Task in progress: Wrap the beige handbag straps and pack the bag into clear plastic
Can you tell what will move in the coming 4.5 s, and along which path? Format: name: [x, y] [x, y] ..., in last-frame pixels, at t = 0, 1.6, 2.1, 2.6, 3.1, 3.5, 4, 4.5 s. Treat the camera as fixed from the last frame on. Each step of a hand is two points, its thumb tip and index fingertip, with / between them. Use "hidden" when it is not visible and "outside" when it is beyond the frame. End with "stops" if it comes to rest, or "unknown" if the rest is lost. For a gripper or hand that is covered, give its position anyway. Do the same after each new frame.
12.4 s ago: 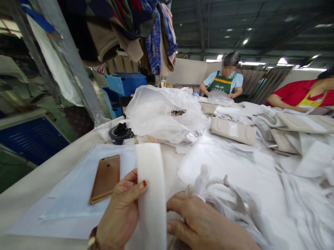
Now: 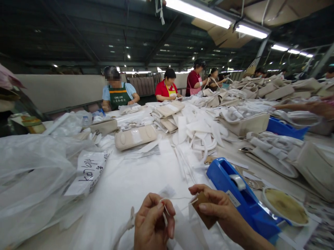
beige handbag with foam-wrapped straps: [177, 240] [157, 228] [144, 223] [149, 243] [145, 244] [141, 249] stops
right hand: [200, 207]/[195, 203] [163, 201]/[164, 207] [154, 219]/[154, 228] [161, 212]/[159, 217] [158, 202]/[152, 205] [156, 203]/[150, 207] stops

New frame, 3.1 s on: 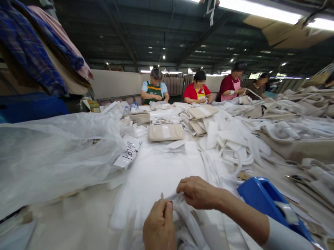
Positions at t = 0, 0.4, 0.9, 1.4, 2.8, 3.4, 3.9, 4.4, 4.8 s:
brown hang tag with string: hidden hidden hidden hidden hidden [175, 193] [164, 197] [180, 166] [179, 173]
beige handbag with foam-wrapped straps: [184, 229] [183, 232] [184, 233] [185, 233] hidden [190, 229] [190, 229] [190, 229] [194, 244]
left hand: [168, 202]/[173, 211] [166, 201]/[170, 214] [165, 201]/[167, 217] [166, 200]/[170, 213] unknown
right hand: [187, 198]/[179, 199] [184, 198]/[177, 200] [184, 199]/[177, 200] [184, 199]/[177, 200] [186, 195]/[187, 196] [173, 203]/[175, 189] [182, 194]/[177, 187] [176, 180]/[174, 185] [179, 181]/[181, 186]

